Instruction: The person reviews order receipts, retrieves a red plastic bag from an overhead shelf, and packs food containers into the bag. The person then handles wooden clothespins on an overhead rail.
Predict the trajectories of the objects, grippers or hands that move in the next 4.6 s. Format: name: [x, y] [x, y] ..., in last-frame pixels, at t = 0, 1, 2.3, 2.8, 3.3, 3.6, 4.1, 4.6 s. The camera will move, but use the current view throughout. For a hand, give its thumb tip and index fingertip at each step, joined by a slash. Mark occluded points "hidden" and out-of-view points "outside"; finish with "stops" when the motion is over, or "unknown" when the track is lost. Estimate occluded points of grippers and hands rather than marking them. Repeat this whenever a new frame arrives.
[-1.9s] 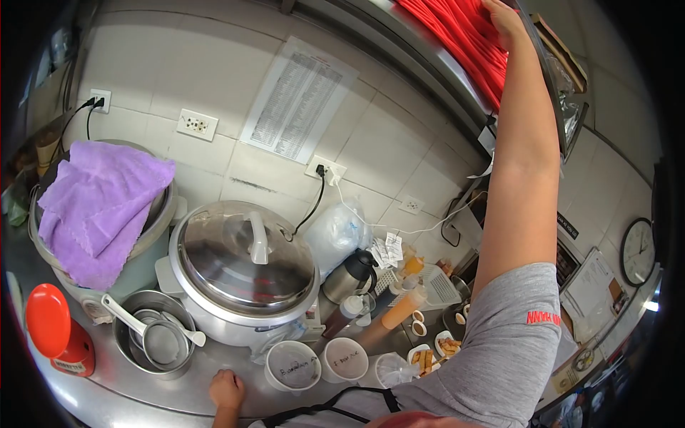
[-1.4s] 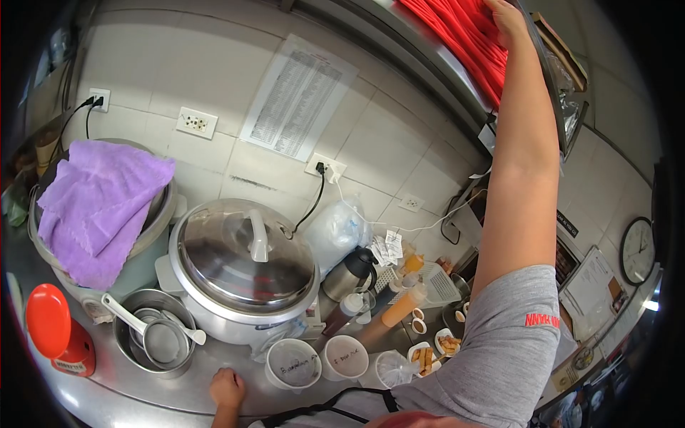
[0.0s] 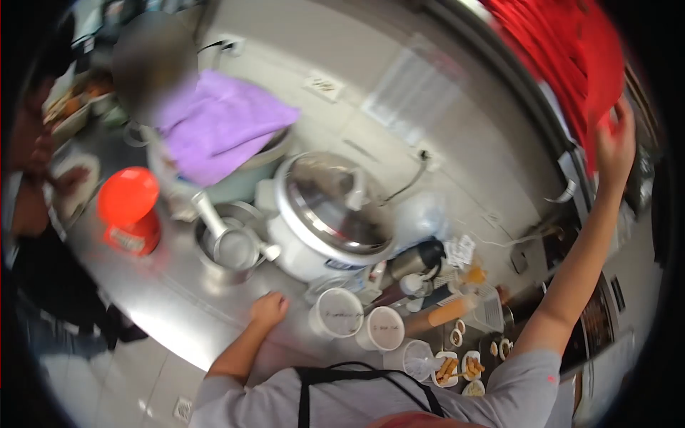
red carrier bag: [599, 75] [309, 401] [343, 414] [367, 412] [407, 409] [423, 404] [418, 399] [417, 398]
bowl of pale fried rice: [473, 389] [473, 389] [473, 389] [473, 389] [470, 398] [480, 388] [495, 376] [498, 376]
left hand: [287, 301]/[281, 302] [319, 383]/[316, 369] [315, 405]/[311, 393] [357, 400]/[358, 392] [407, 409]/[409, 404] [420, 405]/[422, 400] [417, 405]/[415, 397] [415, 404]/[414, 396]
right hand: [598, 110]/[609, 93] [382, 413]/[379, 405] [374, 419]/[370, 411] [386, 426]/[388, 423] [466, 408]/[460, 405] [476, 397]/[473, 394] [493, 383]/[487, 381] [472, 369]/[471, 367]

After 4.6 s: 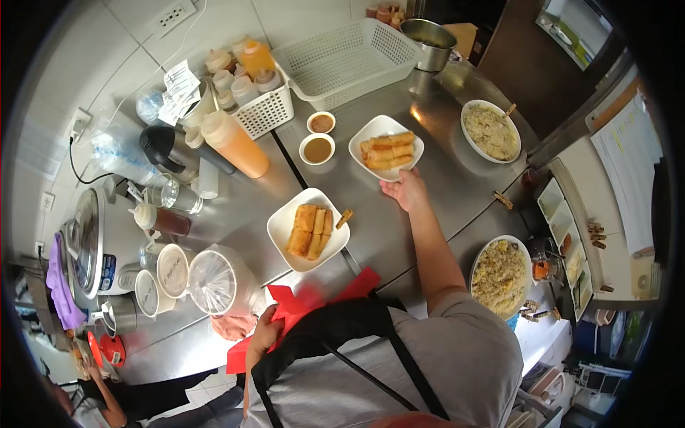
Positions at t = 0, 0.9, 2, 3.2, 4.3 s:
red carrier bag: [291, 308] [286, 311] [283, 307] [240, 341] [191, 393]
small plate of thin spring rolls: [386, 149] [429, 103] stops
square plate of thick fried rolls: [309, 230] [308, 230] [412, 166] stops
pink cloth: [232, 325] [232, 325] [232, 325] [232, 325] [189, 321]
left hand: [282, 324]/[285, 307] [280, 318]/[282, 302] [274, 318]/[275, 298] [222, 346]/[223, 336] [171, 394]/[170, 387]
right hand: [401, 169]/[403, 162] [338, 238]/[341, 219] [426, 114]/[427, 115] [272, 278]/[262, 267] [196, 330]/[190, 329]

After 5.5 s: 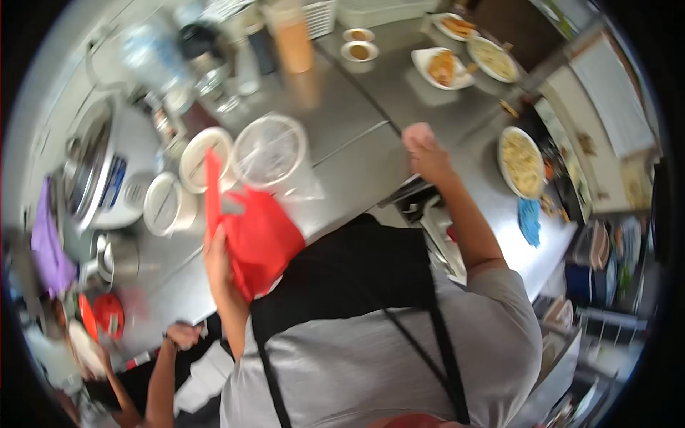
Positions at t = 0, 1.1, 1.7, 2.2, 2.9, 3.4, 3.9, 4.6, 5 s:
red carrier bag: [260, 238] [219, 258] [210, 237] [223, 249] [211, 252] [201, 255] [214, 251] [193, 221] [207, 231]
white tub wrapped in clear plastic: [271, 153] [271, 153] [271, 153] [271, 153] [271, 153] [271, 153] [262, 156] [213, 182] [238, 230]
left hand: [217, 225]/[222, 216] [225, 263]/[225, 263] [163, 291]/[159, 294] [194, 252]/[168, 242] [175, 290]/[171, 292] [170, 336]/[164, 314] [151, 297]/[152, 272] [165, 209]/[182, 195] [192, 228]/[202, 220]
right hand: [418, 154]/[412, 142] [237, 271]/[241, 264] [269, 159]/[267, 154] [218, 244]/[204, 236] [219, 224]/[201, 219] [245, 182]/[231, 164] [261, 152]/[253, 143] [193, 148]/[194, 133] [233, 238]/[230, 233]

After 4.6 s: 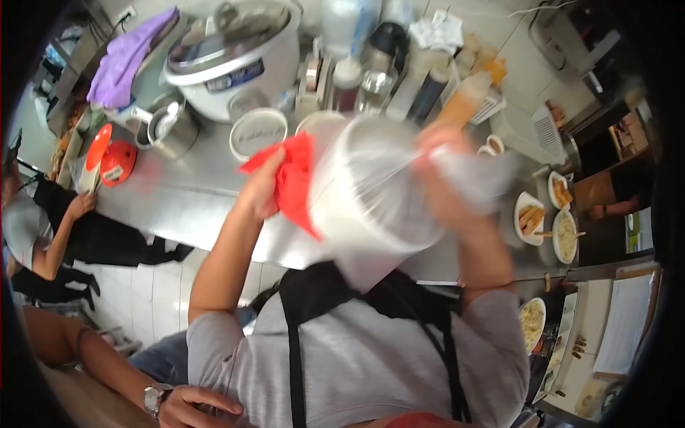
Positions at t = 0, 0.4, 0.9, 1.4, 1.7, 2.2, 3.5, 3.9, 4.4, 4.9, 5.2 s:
red carrier bag: [294, 182] [285, 194] [328, 191] [336, 216] [344, 207] [310, 212] [328, 194] [351, 183] [367, 219] [356, 220] [356, 229]
white tub wrapped in clear plastic: [377, 187] [321, 221] [320, 238] [346, 238] [363, 238] [352, 211] [373, 212] [386, 216] [373, 230] [402, 224] [399, 224]
left hand: [281, 150]/[302, 153] [276, 181]/[287, 181] [325, 215]/[333, 205] [334, 264]/[334, 240] [360, 163]/[372, 152] [283, 173]/[297, 162] [327, 248]/[331, 244] [352, 255]/[358, 250] [365, 189]/[357, 158] [313, 191]/[314, 180] [315, 218]/[315, 212]
right hand: [409, 161]/[420, 153] [317, 226]/[320, 220] [316, 222]/[307, 209] [330, 209]/[328, 193] [348, 206]/[347, 191] [360, 185]/[362, 174] [387, 190]/[383, 186] [398, 211]/[391, 205] [387, 238]/[380, 232] [422, 238]/[410, 233] [418, 219]/[403, 211]

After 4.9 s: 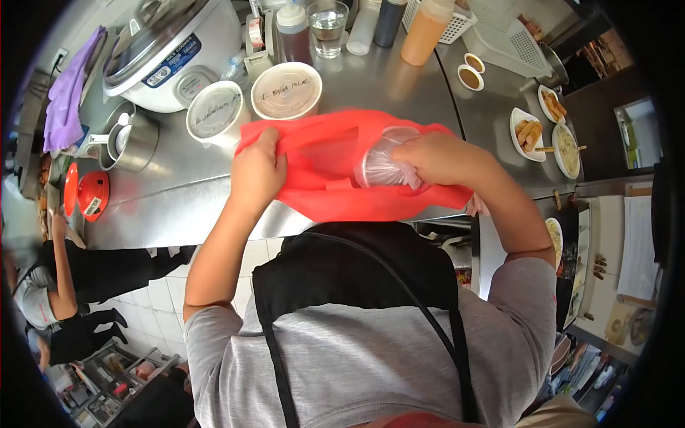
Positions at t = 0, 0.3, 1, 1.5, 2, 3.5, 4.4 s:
red carrier bag: [337, 169] [338, 179] [350, 168] [349, 164] [341, 158] [366, 169] [325, 165]
white tub wrapped in clear plastic: [391, 162] [385, 162] [393, 148] [389, 139] hidden [366, 162] [366, 162]
paper tub with brownish labeled lid: [286, 92] [286, 92] [286, 92] [286, 92] [286, 92] [323, 164] [309, 165]
left hand: [280, 150]/[278, 138] [291, 179]/[289, 172] [289, 175]/[283, 165] [303, 166]/[293, 158] [291, 163]/[278, 153] [252, 151]/[256, 156] [193, 125]/[193, 128]
right hand: [418, 172]/[403, 169] [408, 151]/[389, 146] [421, 140]/[409, 134] [413, 128]/[401, 123] [307, 87]/[312, 89] [326, 129]/[314, 117] [311, 236]/[302, 223]

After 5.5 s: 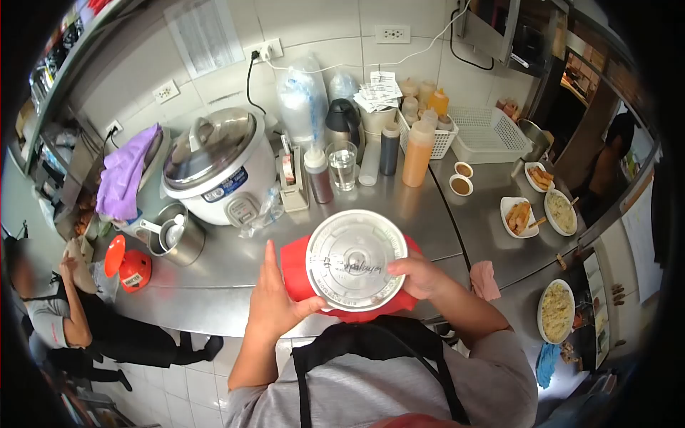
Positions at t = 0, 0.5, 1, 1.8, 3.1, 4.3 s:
red carrier bag: [348, 294] [357, 284] [341, 277] [357, 246] [390, 216] [389, 225]
white tub wrapped in clear plastic: [367, 271] [367, 271] [367, 271] [401, 233] [417, 215] [417, 215]
paper tub with gray labeled lid: [356, 260] [327, 279] [322, 274] [337, 232] [356, 218] [356, 218]
left hand: [325, 301]/[275, 246] [278, 283]/[289, 279] [267, 271]/[284, 268] [263, 171]/[277, 156] outside [369, 101]/[365, 104]
right hand: [389, 267]/[370, 237] [342, 276]/[337, 247] [383, 275]/[390, 236] [461, 160]/[450, 145] [465, 197]/[457, 186] [457, 198]/[450, 185]

